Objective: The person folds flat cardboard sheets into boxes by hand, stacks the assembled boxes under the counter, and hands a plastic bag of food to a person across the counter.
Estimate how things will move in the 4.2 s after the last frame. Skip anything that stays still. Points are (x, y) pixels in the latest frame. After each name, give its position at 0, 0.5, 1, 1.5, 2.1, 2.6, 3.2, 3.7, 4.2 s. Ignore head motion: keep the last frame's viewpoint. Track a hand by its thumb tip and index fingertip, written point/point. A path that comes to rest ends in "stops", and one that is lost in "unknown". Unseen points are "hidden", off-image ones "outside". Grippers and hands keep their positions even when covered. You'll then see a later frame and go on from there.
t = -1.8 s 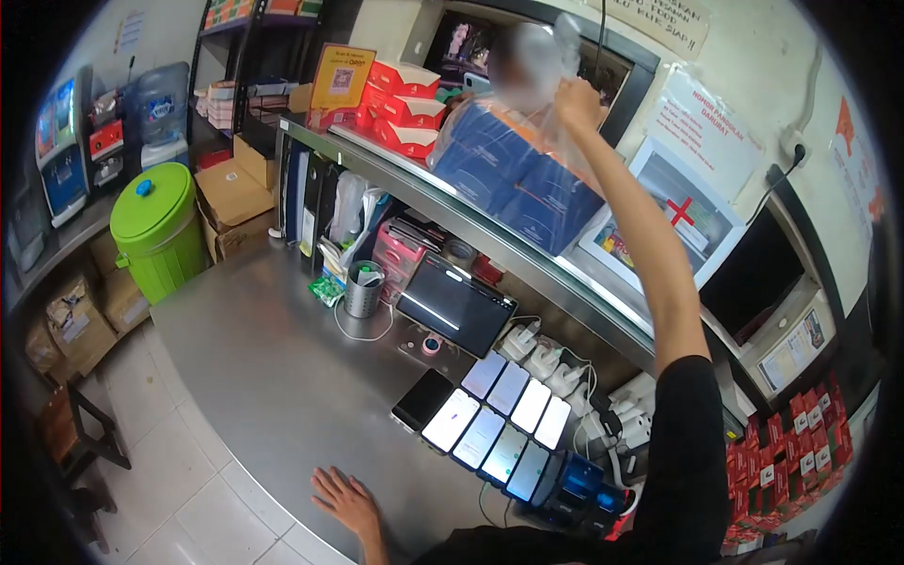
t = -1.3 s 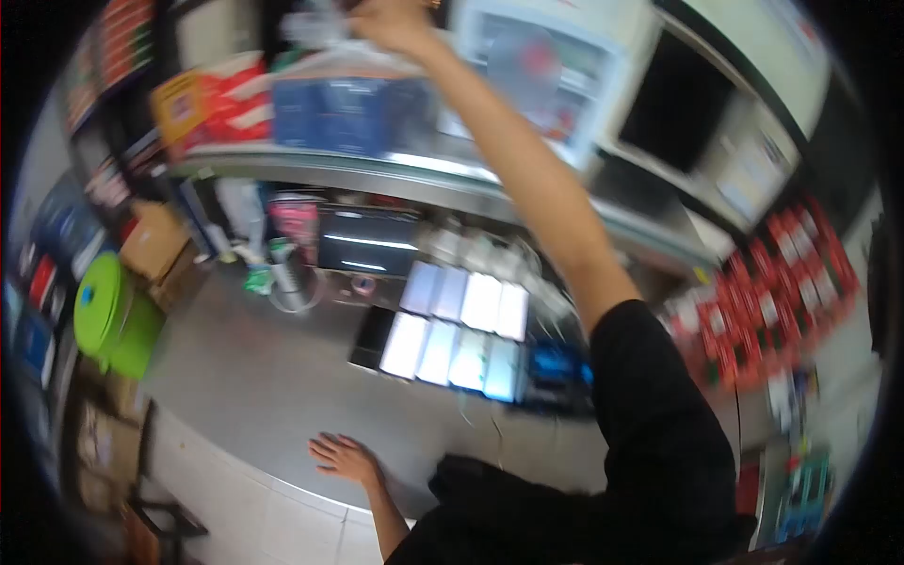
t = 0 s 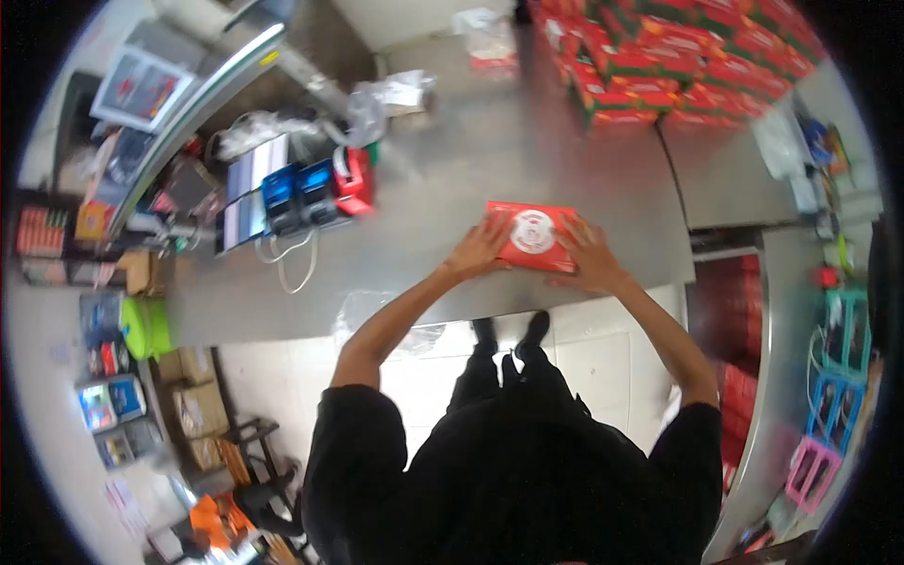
red cardboard food box: (533, 236) (535, 233) (594, 285) (674, 342) (689, 376) (706, 360) (744, 385) (768, 395) (770, 411)
left hand: (509, 267)/(513, 221) (505, 262)/(510, 232) (595, 273)/(599, 229) (722, 330)/(721, 323) (725, 370)/(725, 364) (727, 360)/(733, 356) (745, 365)/(755, 357) (775, 388)/(776, 388) (777, 409)/(782, 403)
right hand: (560, 274)/(557, 232) (567, 262)/(557, 237) (650, 320)/(647, 311) (637, 414)/(629, 413) (662, 406)/(653, 405) (674, 407)/(671, 404) (731, 400)/(744, 407) (755, 422)/(760, 428) (763, 425)/(769, 425)

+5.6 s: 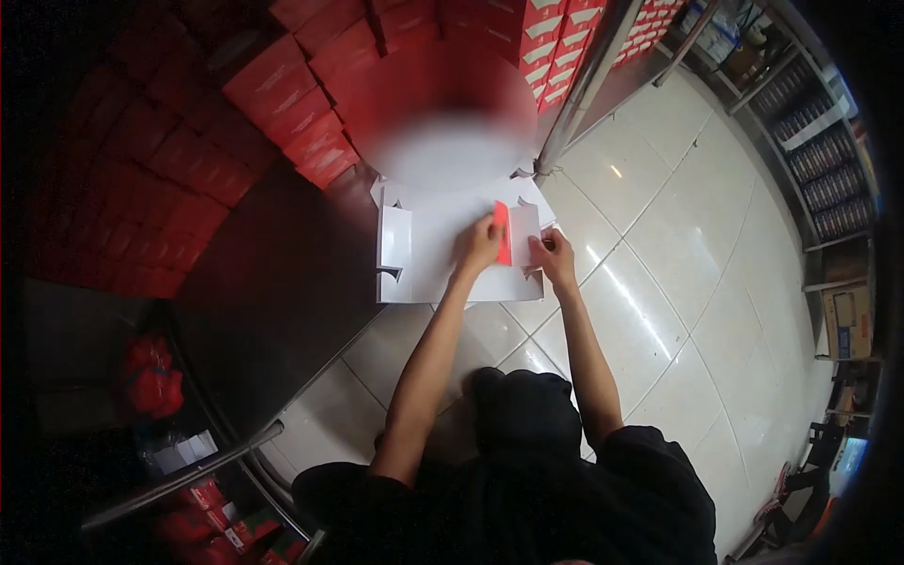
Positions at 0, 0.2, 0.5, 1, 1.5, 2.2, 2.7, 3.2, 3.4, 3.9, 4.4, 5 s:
red cardboard food box: (455, 233) (428, 220) (321, 250) (289, 224) (280, 311) (267, 317) (235, 335) (211, 357) (208, 359) (231, 366) (237, 384) (207, 348)
left hand: (504, 223)/(496, 221) (409, 186)/(433, 179) (302, 296)/(330, 258) (253, 256)/(287, 240) (233, 343)/(245, 359) (196, 368)/(184, 357) (202, 399)/(198, 370) (213, 393)/(220, 381) (212, 400)/(224, 390) (235, 409)/(231, 410) (231, 425)/(231, 416) (223, 421)/(216, 397)
right hand: (539, 237)/(536, 238) (533, 265)/(521, 203) (393, 380)/(365, 301) (318, 204)/(311, 156) (241, 288)/(242, 262) (257, 342)/(249, 261) (252, 420)/(221, 402) (233, 410)/(212, 407) (221, 404)/(201, 396) (206, 388)/(193, 380) (217, 396)/(200, 392) (240, 387)/(244, 385)

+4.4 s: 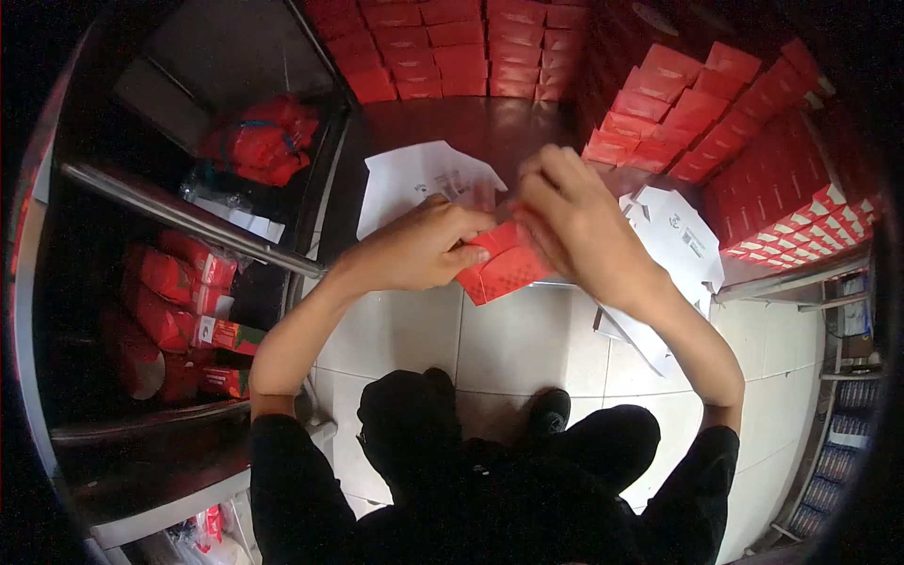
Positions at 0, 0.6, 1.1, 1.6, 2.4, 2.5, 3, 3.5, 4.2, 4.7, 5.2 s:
red cardboard food box: (487, 226) (479, 170) (440, 231) (487, 231) (487, 236) (487, 233) (485, 232) (484, 232) (551, 125) (694, 29) (651, 41)
left hand: (481, 256)/(482, 247) (471, 243)/(490, 218) (378, 166)/(371, 158) (431, 216)/(425, 220) (443, 227)/(444, 218) (443, 223)/(440, 203) (457, 265)/(464, 216) (460, 257)/(463, 230) (485, 103)/(496, 112) outside/(643, 5) outside
right hand: (535, 223)/(525, 202) (527, 236)/(526, 238) (501, 194)/(524, 130) (550, 213)/(543, 196) (531, 238)/(530, 215) (530, 237)/(524, 205) (523, 263)/(520, 221) (524, 259)/(517, 231) (654, 171)/(664, 143) (700, 51)/(707, 35) (749, 101)/(767, 60)

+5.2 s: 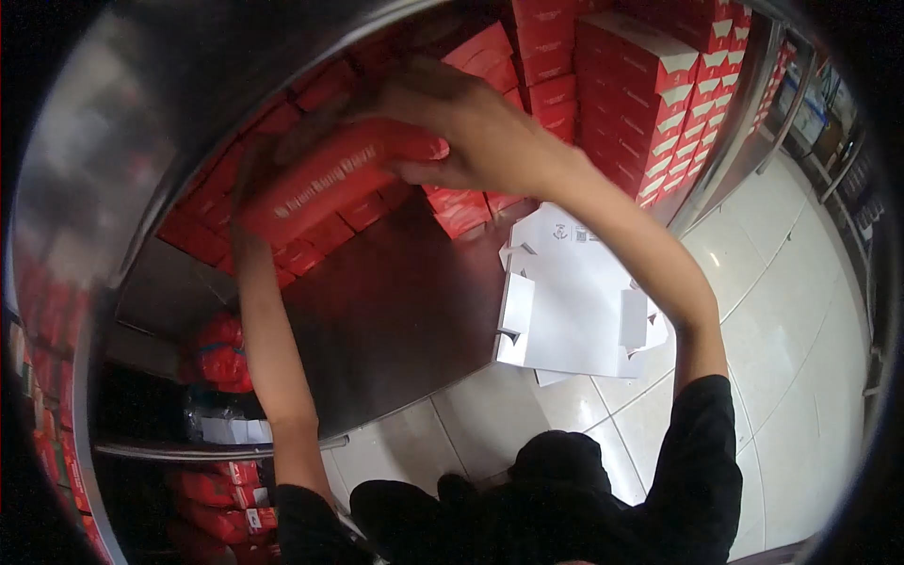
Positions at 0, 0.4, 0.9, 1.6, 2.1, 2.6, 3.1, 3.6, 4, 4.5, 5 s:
red cardboard food box: (336, 169) (333, 172) (391, 89) (403, 84) (403, 84) (403, 84) hidden hidden hidden hidden hidden
red cardboard food box: (572, 297) (572, 297) (572, 297) (576, 295) (572, 295) (563, 283) (358, 316) (331, 357) (336, 372) (311, 364) (377, 383)
left hand: (251, 141)/(272, 135) (265, 136)/(293, 129) (334, 77)/(364, 73) (622, 299)/(615, 296) (634, 313)/(615, 306) (578, 273)/(581, 281) (327, 372)/(344, 334) (305, 404)/(321, 384) (318, 412)/(324, 389) (328, 405)/(341, 386) (315, 401)/(331, 415)
right hand: (401, 158)/(360, 105) (388, 181)/(338, 159) (402, 115)/(376, 91) (660, 312)/(644, 328) (665, 323)/(632, 326) (653, 318)/(635, 301) (391, 462)/(372, 392) (367, 417)/(335, 382) (356, 431)/(328, 410) (351, 419)/(335, 393) (330, 335)/(344, 330)

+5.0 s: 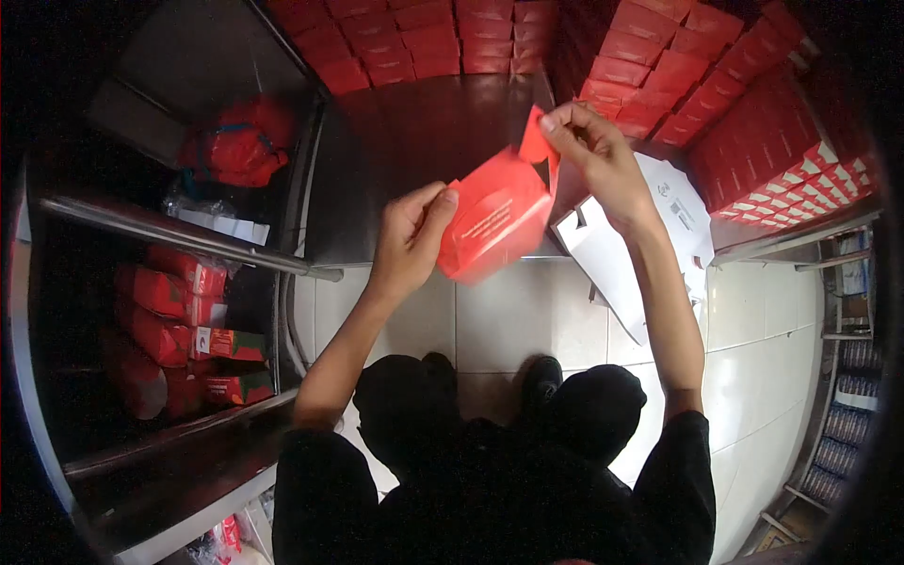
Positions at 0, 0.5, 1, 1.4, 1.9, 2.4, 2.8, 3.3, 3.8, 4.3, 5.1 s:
red cardboard food box: (497, 212) (476, 244) (482, 163) (424, 163) (434, 210) (452, 225) (439, 187) (447, 160) (429, 206) (460, 206) (461, 216)
left hand: (454, 190)/(452, 220) (470, 192)/(463, 213) (425, 192)/(433, 169) (422, 201)/(429, 182) (469, 251)/(474, 236) (458, 259)/(445, 255) (430, 255)/(439, 257) (428, 233)/(442, 200) (357, 145)/(349, 128) (406, 197)/(402, 208) (410, 213)/(408, 206)
right hand: (546, 122)/(545, 129) (501, 268)/(509, 191) (536, 184)/(568, 128) (483, 256)/(479, 240) (494, 215)/(499, 185) (514, 218)/(505, 203) (507, 252)/(503, 244) (488, 250)/(486, 243) (512, 167)/(520, 114) (523, 186)/(516, 168) (502, 210)/(507, 189)

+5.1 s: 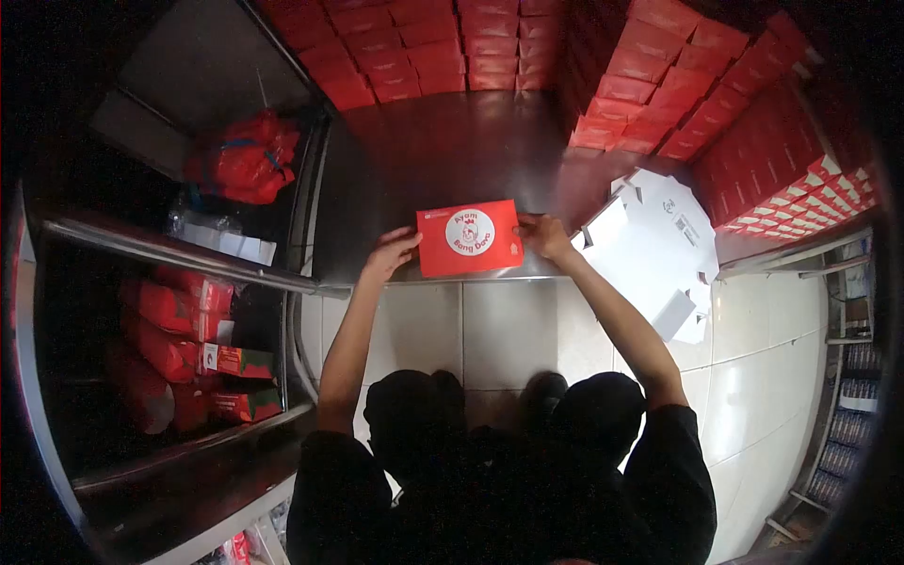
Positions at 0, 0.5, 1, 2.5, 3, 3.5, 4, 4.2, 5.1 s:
red cardboard food box: (469, 237) (468, 237) (468, 236) (773, 62) (731, 41) hidden hidden hidden hidden
red and white cardboard box sheet: (650, 254) (650, 254) (650, 254) (650, 254) (650, 254) (650, 254) (643, 258) (645, 259) (670, 200)
left hand: (418, 234)/(416, 227) (443, 271)/(444, 227) (441, 263)/(447, 238) (763, 8)/(747, 14) (724, 76)/(695, 61) (689, 237)/(685, 237) (685, 322)/(670, 297) (678, 287)/(667, 286) (691, 177)/(702, 169)
right hand: (510, 231)/(514, 209) (503, 261)/(490, 216) (506, 265)/(493, 242) (765, 86)/(764, 53) (737, 27)/(731, 4) (747, 266)/(747, 269) (708, 342)/(676, 328) (708, 336)/(686, 327) (689, 309)/(732, 246)

